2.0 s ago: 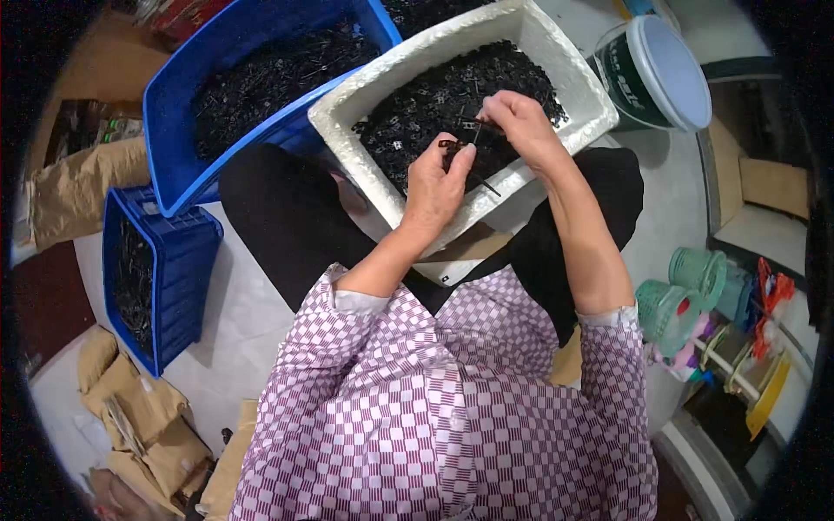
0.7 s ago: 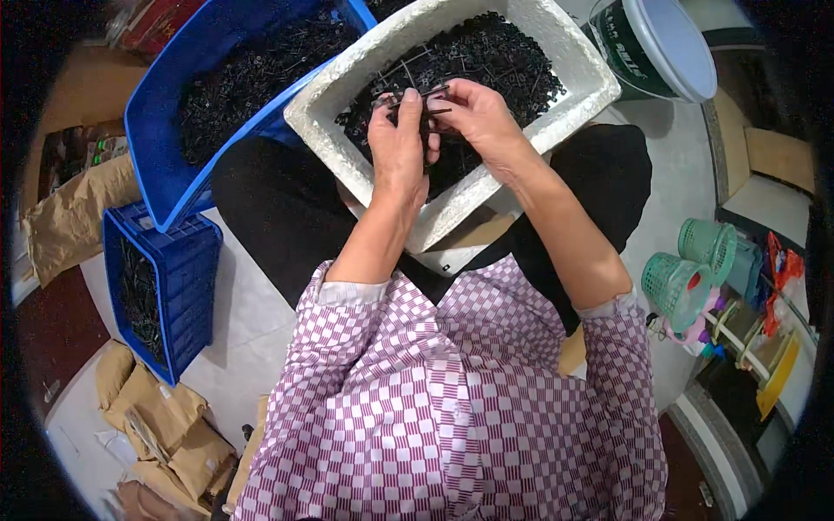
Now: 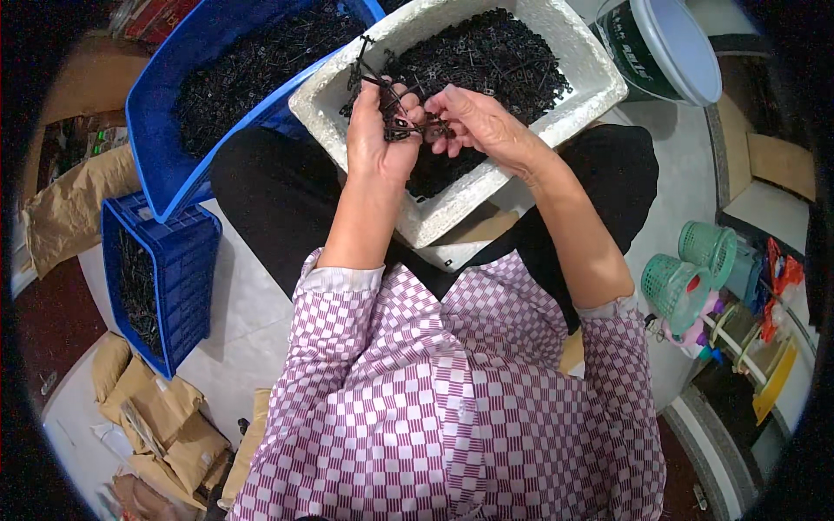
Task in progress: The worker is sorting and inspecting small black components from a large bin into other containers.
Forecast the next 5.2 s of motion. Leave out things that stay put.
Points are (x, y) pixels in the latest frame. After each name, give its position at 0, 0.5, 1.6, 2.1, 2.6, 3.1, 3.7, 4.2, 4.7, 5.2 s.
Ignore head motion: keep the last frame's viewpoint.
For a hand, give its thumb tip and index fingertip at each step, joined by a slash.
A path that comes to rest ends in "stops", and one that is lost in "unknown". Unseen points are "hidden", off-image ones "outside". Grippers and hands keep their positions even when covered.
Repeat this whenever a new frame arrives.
bunch of black plastic sprues: (394, 108) (403, 109) (449, 109) (448, 73) (389, 89) (417, 95) (429, 109) (445, 127) stops
left hand: (367, 78)/(384, 84) (374, 73)/(394, 79) (447, 92)/(455, 94) (430, 67)/(439, 62) (364, 71)/(375, 80) (408, 64)/(413, 76) (418, 75)/(421, 90) (438, 92)/(437, 108) (452, 102)/(448, 118) (444, 105)/(440, 120)
right hand: (447, 92)/(430, 115) (476, 73)/(467, 85) (478, 73)/(470, 71) (493, 64)/(489, 62) (424, 117)/(426, 102) (458, 74)/(451, 85) (455, 68)/(445, 83) (487, 48)/(482, 57) (491, 50)/(486, 59) (464, 69)/(465, 86)

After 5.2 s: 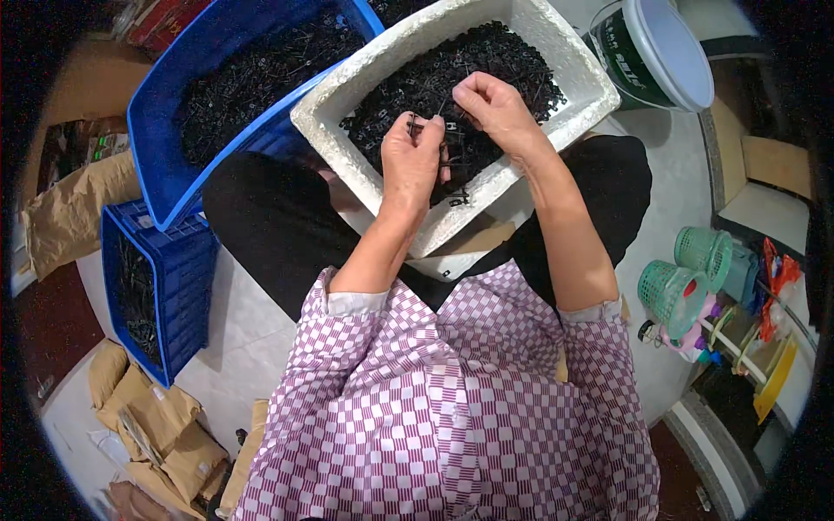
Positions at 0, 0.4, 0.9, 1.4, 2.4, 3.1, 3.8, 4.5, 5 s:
bunch of black plastic sprues: (442, 143) (441, 146) (437, 145) (443, 144) (426, 128) (431, 128) (403, 120) (418, 120) (387, 116)
left hand: (441, 117)/(437, 133) (444, 117)/(440, 132) (437, 113)/(434, 127) (445, 111)/(439, 127) (422, 100)/(425, 110) (426, 98)/(430, 111) (387, 88)/(396, 102) (407, 87)/(412, 100) (370, 85)/(377, 97)
right hand: (460, 82)/(461, 99) (511, 58)/(492, 72) (496, 65)/(487, 77) (460, 89)/(458, 88) (470, 94)/(464, 94) (464, 85)/(471, 88) (463, 90)/(457, 92) (443, 116)/(448, 106) (434, 122)/(428, 126)

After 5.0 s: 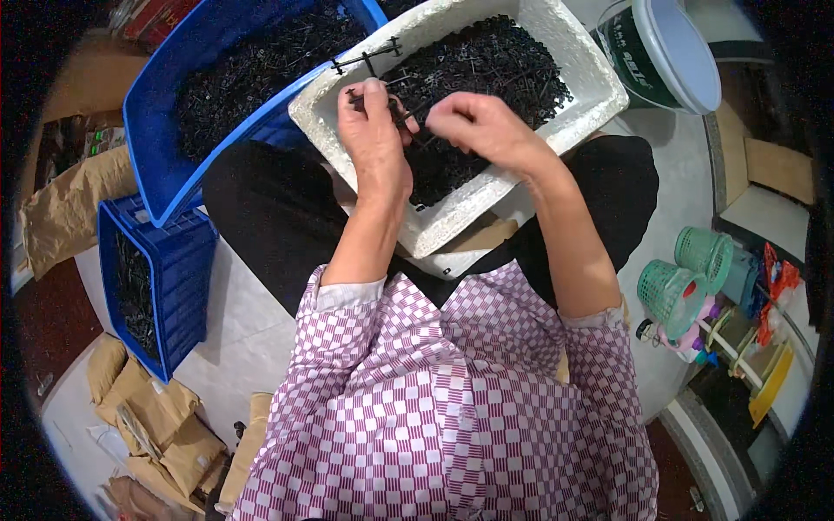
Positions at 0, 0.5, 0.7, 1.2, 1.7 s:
bunch of black plastic sprues: (392, 109) (466, 114) (459, 132) (382, 104) (347, 89)
left hand: (375, 76)/(382, 89) (459, 98)/(458, 102) (459, 116)/(456, 121) (348, 82)/(357, 90) (319, 67)/(329, 75)
right hand: (441, 116)/(435, 120) (467, 87)/(464, 89) (484, 73)/(480, 76) (439, 127)/(437, 136) (481, 144)/(479, 149)

